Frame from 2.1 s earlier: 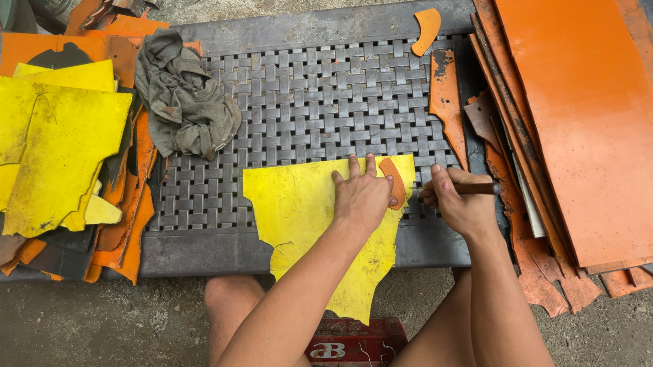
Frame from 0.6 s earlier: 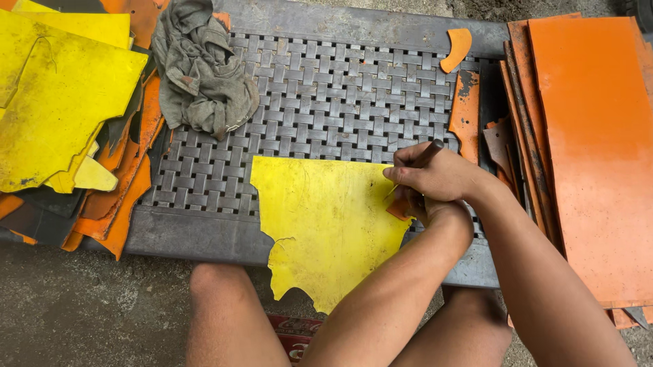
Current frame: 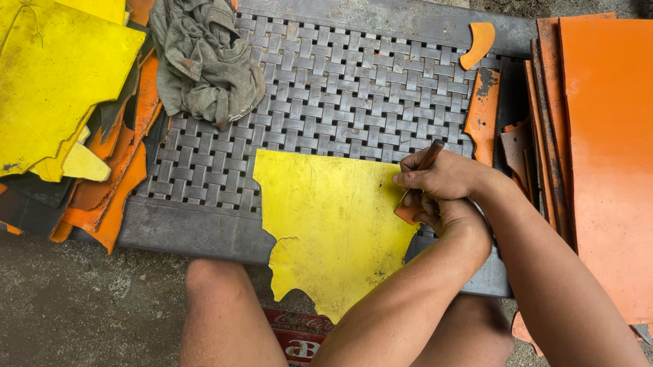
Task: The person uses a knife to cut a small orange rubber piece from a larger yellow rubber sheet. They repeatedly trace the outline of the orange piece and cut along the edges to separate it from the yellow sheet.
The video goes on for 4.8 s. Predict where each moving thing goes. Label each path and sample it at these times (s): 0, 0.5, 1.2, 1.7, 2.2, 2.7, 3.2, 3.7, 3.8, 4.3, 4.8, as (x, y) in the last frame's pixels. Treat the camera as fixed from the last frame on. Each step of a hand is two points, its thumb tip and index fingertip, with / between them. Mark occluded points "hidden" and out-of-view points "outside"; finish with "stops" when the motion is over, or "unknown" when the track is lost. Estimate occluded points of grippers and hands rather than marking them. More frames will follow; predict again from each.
yellow rubber sheet with jagged edges: (338, 222) (338, 222) (338, 222) (338, 222) (338, 222) (338, 222) (373, 230) (377, 226) (382, 233) (377, 231) (377, 224)
small curved orange template: (409, 207) (408, 211) (411, 201) (409, 202) (334, 269) (363, 253) (374, 303) (334, 301) (329, 291) (296, 268) (325, 215)
wooden-handled scribing knife: (421, 170) (391, 175) (426, 134) (480, 134) outside (406, 328) (422, 322) (413, 327) (404, 334) (413, 323) (366, 254)
left hand: (413, 217)/(421, 214) (413, 215)/(423, 214) (412, 218)/(422, 214) (412, 224)/(421, 218) (343, 316)/(323, 278) (358, 280)/(358, 249) (347, 308)/(362, 297) (321, 293)/(340, 289) (312, 282)/(333, 279) (276, 263)/(291, 248) (308, 231)/(307, 207)
right hand: (398, 182)/(421, 190) (384, 176)/(381, 166) (402, 142)/(406, 152) (454, 134)/(455, 145) (424, 349)/(431, 344) (362, 334)/(400, 306) (380, 322)/(423, 279) (377, 324)/(411, 297) (372, 330)/(396, 321) (381, 306)/(396, 307) (336, 261)/(350, 246)

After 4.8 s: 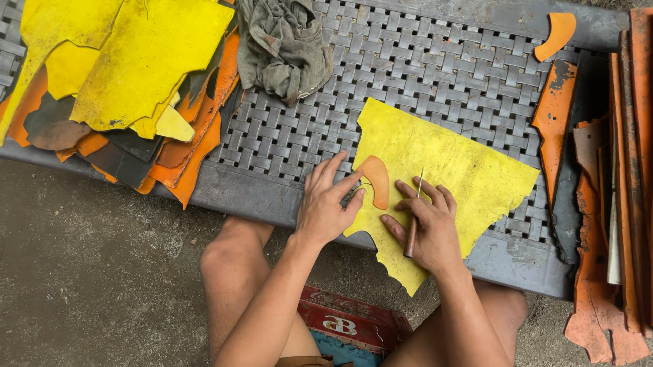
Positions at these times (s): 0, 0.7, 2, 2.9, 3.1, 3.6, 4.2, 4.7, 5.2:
wooden-handled scribing knife: (414, 218) (416, 213) (413, 214) (412, 215) (412, 215) (411, 216) (422, 206) (408, 118) (398, 119)
left hand: (361, 193)/(362, 170) (373, 205)/(367, 178) (371, 203)/(368, 180) (369, 203)/(366, 178) (369, 203)/(365, 178) (368, 203)/(365, 180) (392, 202)/(364, 210) (390, 204)/(375, 209) (378, 212)/(372, 214)
right hand: (385, 222)/(400, 209) (389, 209)/(403, 208) (389, 208)/(401, 208) (387, 209)/(400, 211) (387, 208)/(401, 210) (387, 209)/(401, 211) (393, 209)/(406, 206) (391, 108)/(383, 135) (377, 117)/(379, 142)

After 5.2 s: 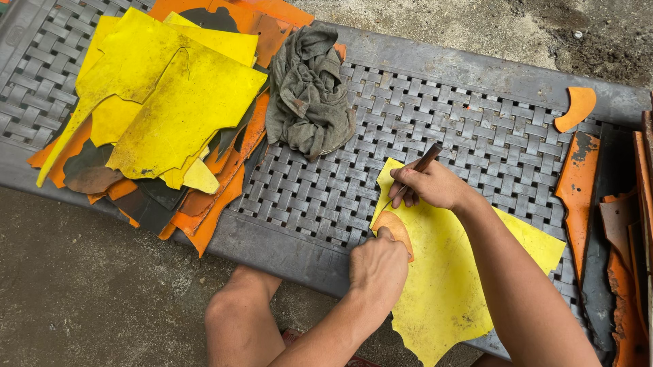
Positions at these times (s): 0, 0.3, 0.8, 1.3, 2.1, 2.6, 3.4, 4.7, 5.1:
small curved orange template: (395, 231) (393, 232) (392, 233) (404, 246) hidden hidden (412, 242) (422, 241) (422, 246)
wooden-handled scribing knife: (414, 174) (420, 184) (446, 296) (419, 312) (423, 319) (391, 302) (374, 214) (374, 214) (369, 243)
left hand: (392, 264)/(386, 265) (400, 259)/(389, 261) (395, 255)/(387, 254) (400, 244)/(396, 234) (404, 233)/(404, 229) (406, 236)/(406, 229) (429, 237)/(427, 226) (438, 237)/(434, 224) (438, 237)/(433, 223)
right hand: (394, 171)/(395, 194) (404, 179)/(401, 198) (432, 275)/(424, 283) (405, 288)/(404, 277) (408, 291)/(407, 283) (381, 288)/(394, 277) (358, 235)/(373, 232) (365, 234)/(383, 231) (350, 249)/(358, 241)

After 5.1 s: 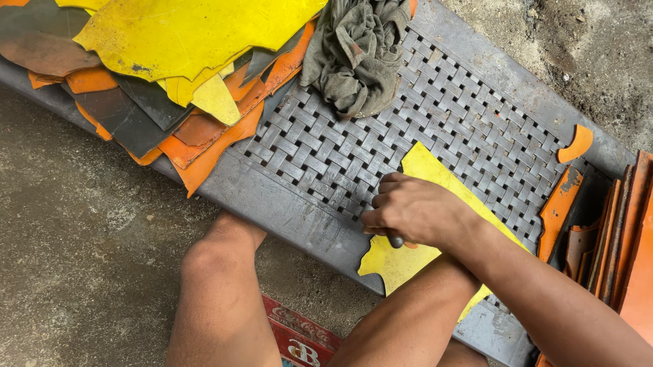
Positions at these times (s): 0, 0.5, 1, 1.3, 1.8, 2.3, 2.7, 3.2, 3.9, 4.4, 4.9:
small curved orange template: (411, 243) (405, 221) (400, 221) (397, 220) (394, 263) (403, 275) (395, 286) (421, 255) (421, 248) stops
wooden-handled scribing knife: (393, 233) (415, 167) (412, 171) (494, 183) (457, 271) (474, 282) (478, 283) (445, 299) (437, 291) stops
left hand: (430, 237)/(427, 223) (427, 237)/(423, 222) (428, 235)/(423, 219) (409, 235)/(405, 218) (389, 297)/(383, 274) (386, 283)/(385, 270) (385, 305)/(392, 268) (416, 278)/(409, 235) (411, 261)/(409, 232) stops
right hand: (370, 235)/(379, 228) (391, 170)/(398, 184) (387, 173)/(399, 187) (466, 171)/(469, 184) (449, 258)/(461, 253) (476, 267)/(477, 261) (482, 265)/(477, 255) (422, 294)/(430, 274) (419, 281)/(425, 269) stops

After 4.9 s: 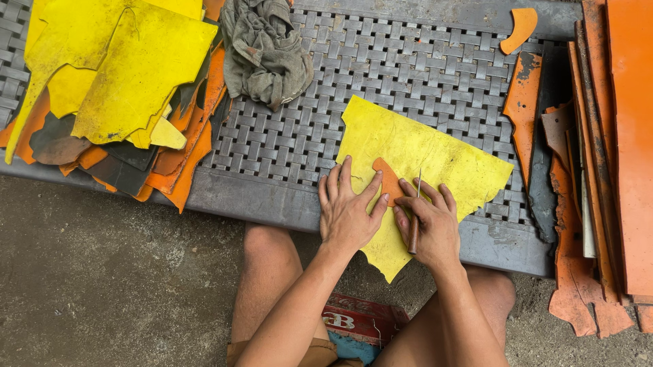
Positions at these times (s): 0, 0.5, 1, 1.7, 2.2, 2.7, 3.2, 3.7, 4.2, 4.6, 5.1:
wooden-handled scribing knife: (416, 215) (415, 215) (414, 214) (415, 215) (414, 215) (413, 220) (413, 220) (413, 222) (414, 224) (416, 222) (429, 167)
left hand: (386, 198)/(380, 176) (384, 198)/(379, 175) (385, 198)/(379, 175) (370, 198)/(377, 173) (362, 199)/(375, 171) (364, 197)/(376, 173) (369, 198)/(377, 173) (373, 199)/(378, 176) (374, 202)/(379, 177) (373, 201)/(377, 173) (383, 206)/(378, 179)
right hand: (395, 211)/(397, 202) (395, 211)/(397, 202) (395, 210)/(397, 202) (395, 210)/(397, 201) (392, 211)/(395, 202) (390, 215)/(394, 206) (388, 216)/(394, 206) (389, 216)/(394, 206) (389, 218)/(395, 208) (393, 220)/(398, 210) (414, 153)/(403, 164)

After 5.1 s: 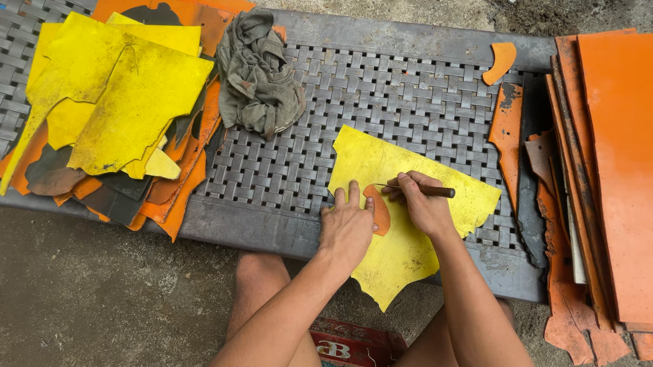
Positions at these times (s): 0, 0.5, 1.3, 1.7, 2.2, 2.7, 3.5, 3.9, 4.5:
small curved orange template: (379, 209) (378, 208) (389, 220) (385, 212) (379, 203) (380, 214) (379, 214) (384, 210) (386, 211)
wooden-handled scribing knife: (416, 189) (422, 214) (408, 266) (404, 261) (445, 183) (364, 186) (349, 193) (371, 152) (391, 142)
left hand: (372, 227)/(368, 201) (373, 225)/(366, 199) (377, 211)/(377, 210) (381, 207)/(383, 207) (397, 220)/(397, 214) (331, 209)/(332, 202) (301, 217)/(304, 205) (365, 219)/(370, 207) (381, 218)/(386, 209)
right hand: (401, 175)/(391, 186) (404, 200)/(398, 209) (390, 243)/(382, 244) (389, 239)/(391, 250) (417, 164)/(418, 174) (347, 202)/(370, 206) (336, 195)/(346, 188) (350, 160)/(364, 173) (371, 148)/(383, 162)

